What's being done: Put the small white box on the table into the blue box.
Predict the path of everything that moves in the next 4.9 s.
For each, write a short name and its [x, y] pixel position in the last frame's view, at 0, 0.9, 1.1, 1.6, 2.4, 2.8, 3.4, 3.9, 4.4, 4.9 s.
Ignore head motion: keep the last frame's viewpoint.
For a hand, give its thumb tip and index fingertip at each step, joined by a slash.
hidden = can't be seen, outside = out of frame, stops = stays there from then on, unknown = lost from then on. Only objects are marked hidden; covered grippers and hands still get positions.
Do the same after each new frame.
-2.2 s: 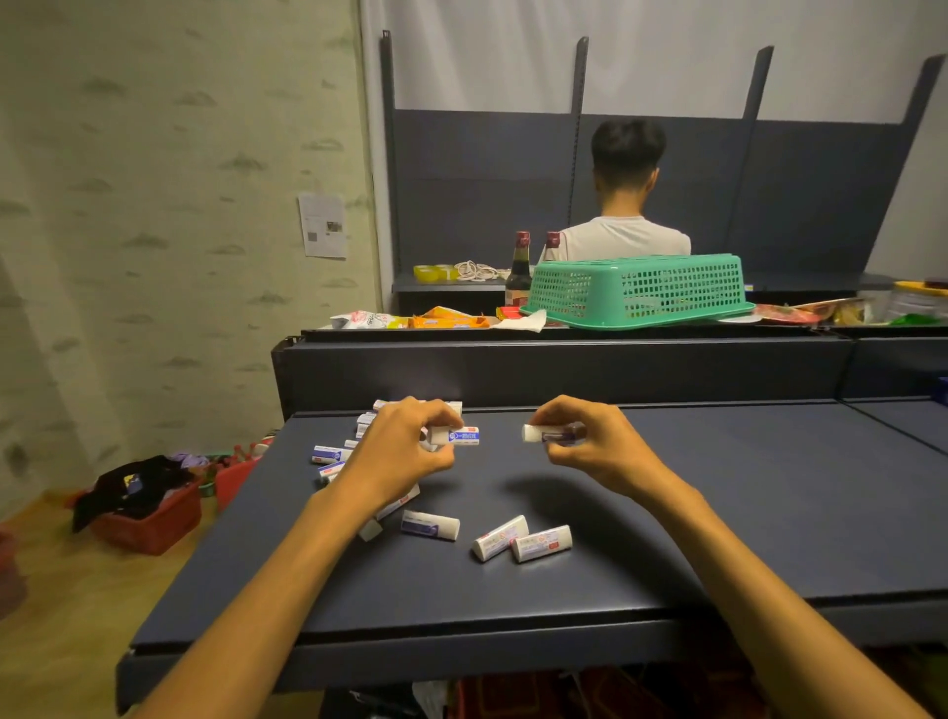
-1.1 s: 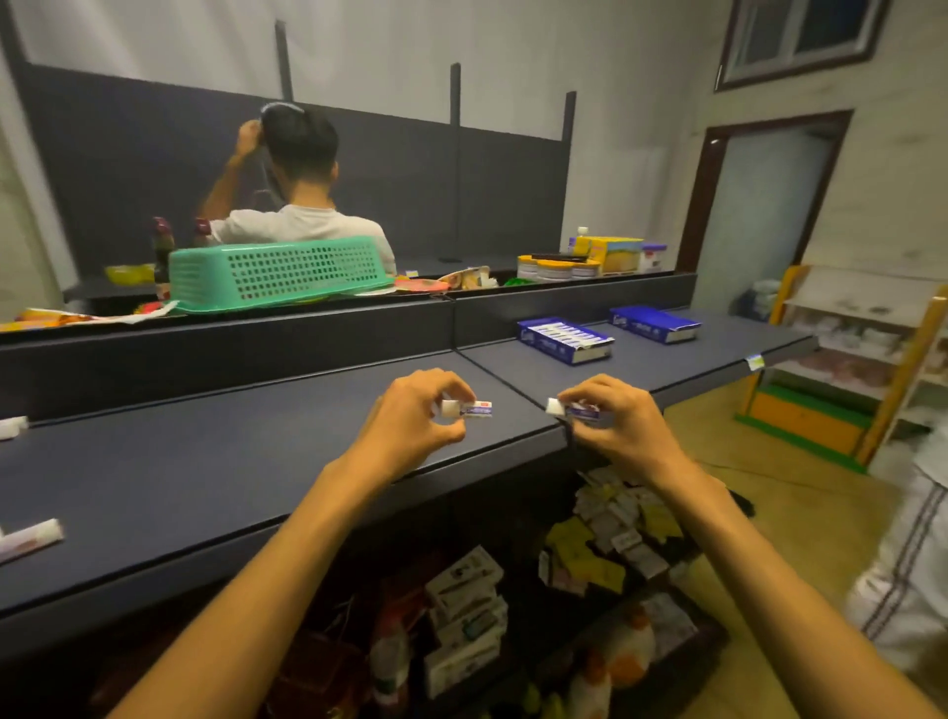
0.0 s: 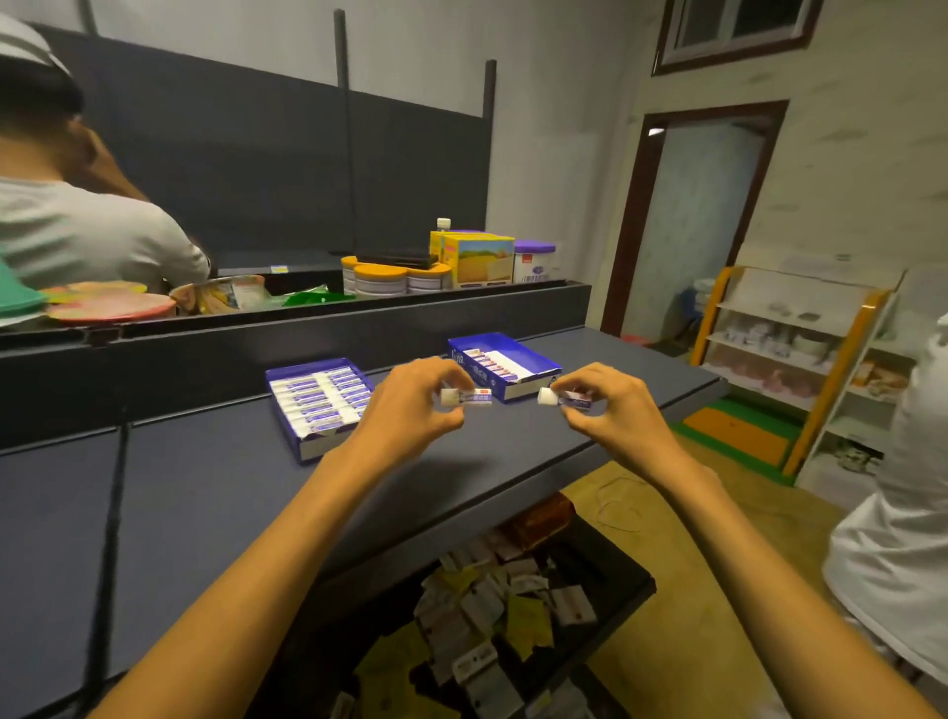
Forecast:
small white box with blue label: [467, 396] [516, 360] [516, 367] [516, 361] [515, 379] stops
small white box with blue label: [564, 397] [547, 338] [526, 341] stops
left hand: [463, 414]/[470, 388] [510, 370]/[513, 356] [511, 376]/[512, 362] [512, 370]/[511, 355] [512, 376]/[505, 371] stops
right hand: [560, 409]/[554, 383] [546, 345]/[539, 332] [526, 348]/[518, 336] [516, 346]/[507, 334] [521, 349]/[513, 339] [521, 346]/[513, 335] stops

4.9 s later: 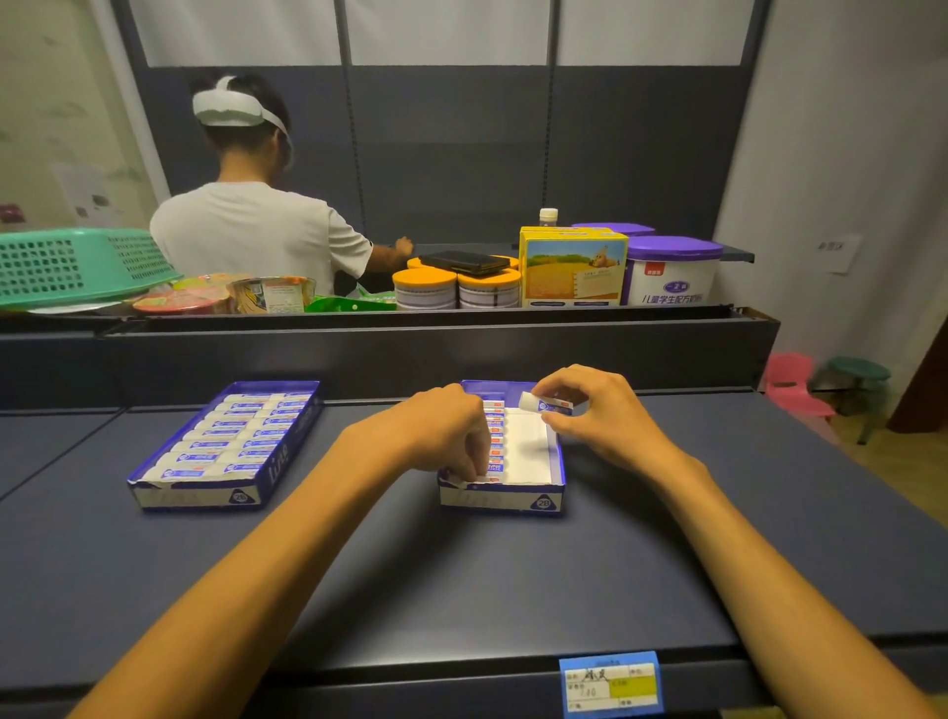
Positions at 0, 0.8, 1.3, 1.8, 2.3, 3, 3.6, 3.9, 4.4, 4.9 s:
small white box with blue label: [547, 405] [544, 401] [540, 388] [528, 400] [523, 403] stops
left hand: [482, 470]/[490, 461] [478, 461]/[485, 452] [466, 402]/[467, 385] [466, 421]/[472, 386] [466, 423]/[472, 389] [466, 422]/[472, 389] [465, 422]/[472, 390] [467, 421]/[472, 390] [466, 422]/[473, 390] [457, 405]/[453, 370]
right hand: [540, 412]/[536, 390] [538, 409]/[534, 386] [533, 399]/[527, 376] [519, 404]/[514, 388] [517, 408]/[510, 392] [515, 411]/[511, 396] [522, 405]/[516, 399] [511, 399]/[506, 386] [496, 396]/[500, 391] [507, 400]/[507, 376]

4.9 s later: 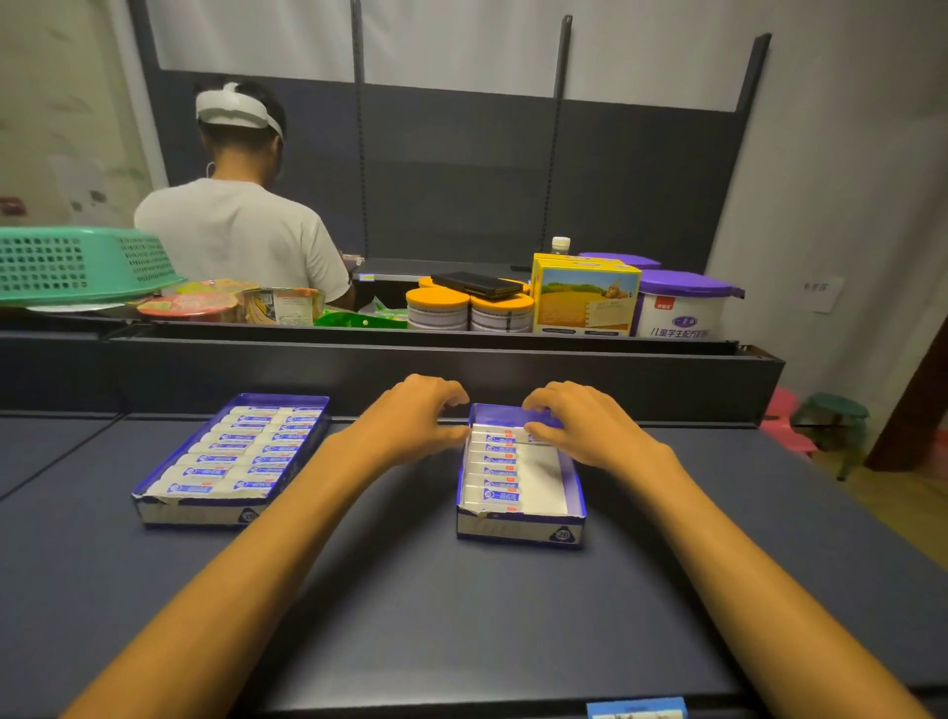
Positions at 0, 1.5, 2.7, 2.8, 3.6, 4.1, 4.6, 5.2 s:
left hand: [474, 431]/[469, 395] outside outside outside outside outside outside outside
right hand: [523, 427]/[522, 403] outside outside outside outside outside outside outside

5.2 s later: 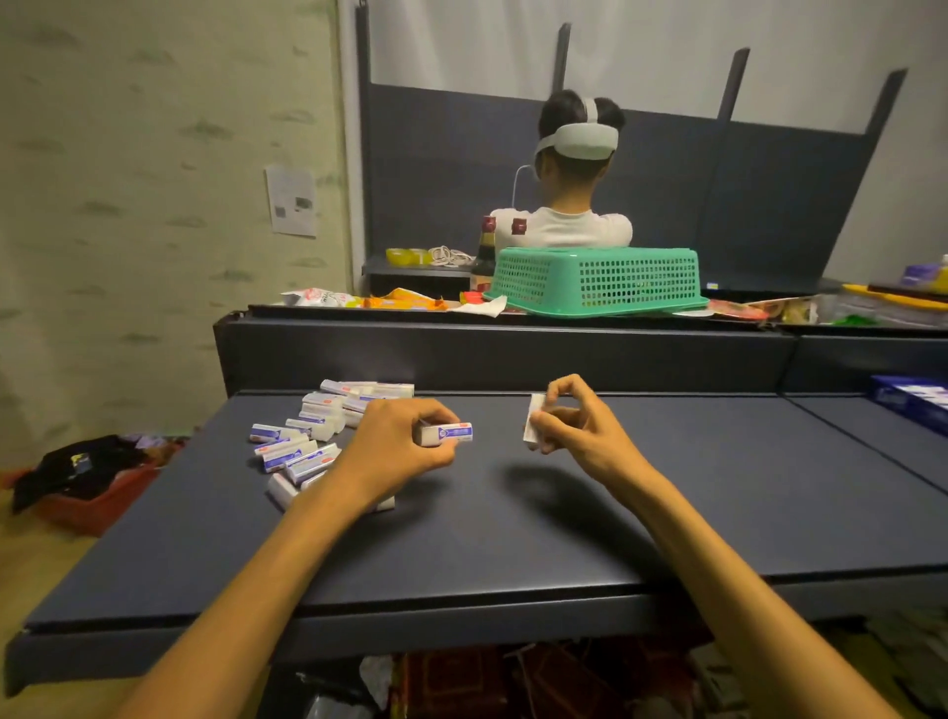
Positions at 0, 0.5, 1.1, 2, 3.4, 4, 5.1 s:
small white box with blue label: [447, 433] [461, 432] [615, 458] outside outside outside outside
small white box with blue label: [533, 418] [549, 430] [699, 458] outside outside outside outside
left hand: [451, 442]/[461, 428] [468, 443]/[475, 429] [599, 469]/[602, 453] outside outside outside outside
right hand: [534, 413]/[544, 405] [533, 448]/[534, 416] [684, 460]/[683, 449] outside outside outside outside

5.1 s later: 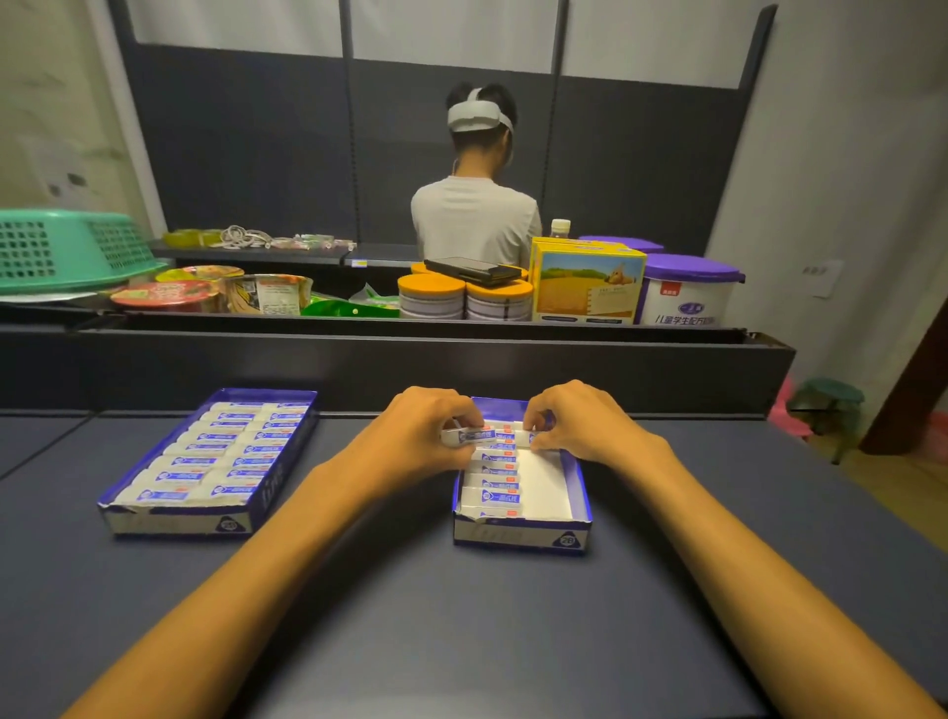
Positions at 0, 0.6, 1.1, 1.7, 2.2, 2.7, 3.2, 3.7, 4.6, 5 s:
small white box with blue label: [468, 436] [476, 426] [545, 428] [544, 443] [543, 450] [542, 450] [543, 449] [546, 455] hidden hidden
left hand: [478, 449]/[483, 421] [486, 439]/[489, 412] [547, 437]/[547, 416] [544, 448]/[548, 434] [535, 442]/[544, 432] [540, 444]/[544, 430] [542, 442]/[542, 430] [399, 429]/[392, 395] outside outside
right hand: [526, 441]/[525, 424] [540, 418]/[541, 393] [556, 432]/[560, 406] [552, 431]/[559, 406] [556, 433]/[561, 406] [557, 432]/[560, 406] [556, 432]/[561, 405] [518, 417]/[515, 382] outside outside

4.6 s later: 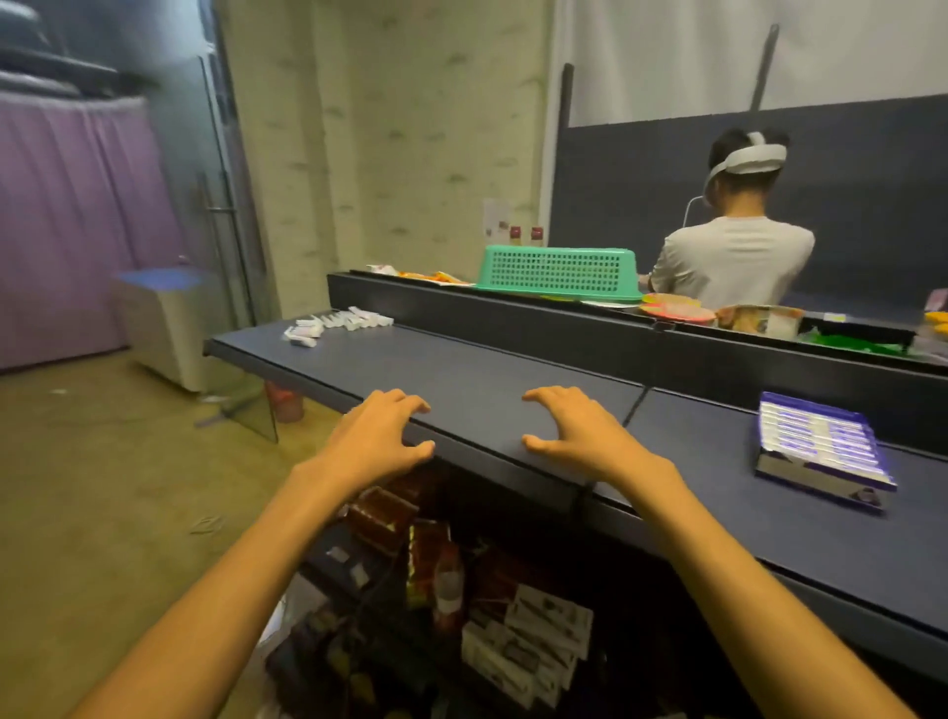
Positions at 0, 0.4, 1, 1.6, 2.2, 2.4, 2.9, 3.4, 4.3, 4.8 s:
small white box with blue label: hidden hidden hidden [300, 315] [305, 318] [305, 312] [295, 308] [308, 300] [321, 301] [332, 304]
left hand: [436, 440]/[429, 402] [310, 416]/[307, 388] [289, 336]/[291, 319] [294, 318]/[303, 313] [299, 322]/[310, 315] [301, 318]/[308, 311] [299, 317]/[304, 301] [309, 308]/[313, 298] [319, 306]/[325, 299] [330, 309]/[336, 301]
right hand: [520, 435]/[521, 391] [380, 400]/[386, 367] [339, 334]/[345, 310] [340, 321]/[351, 303] [342, 321]/[355, 304] [341, 319]/[355, 302] [344, 323]/[357, 307] [345, 317]/[356, 308] [346, 308]/[354, 300] [358, 319]/[363, 306]

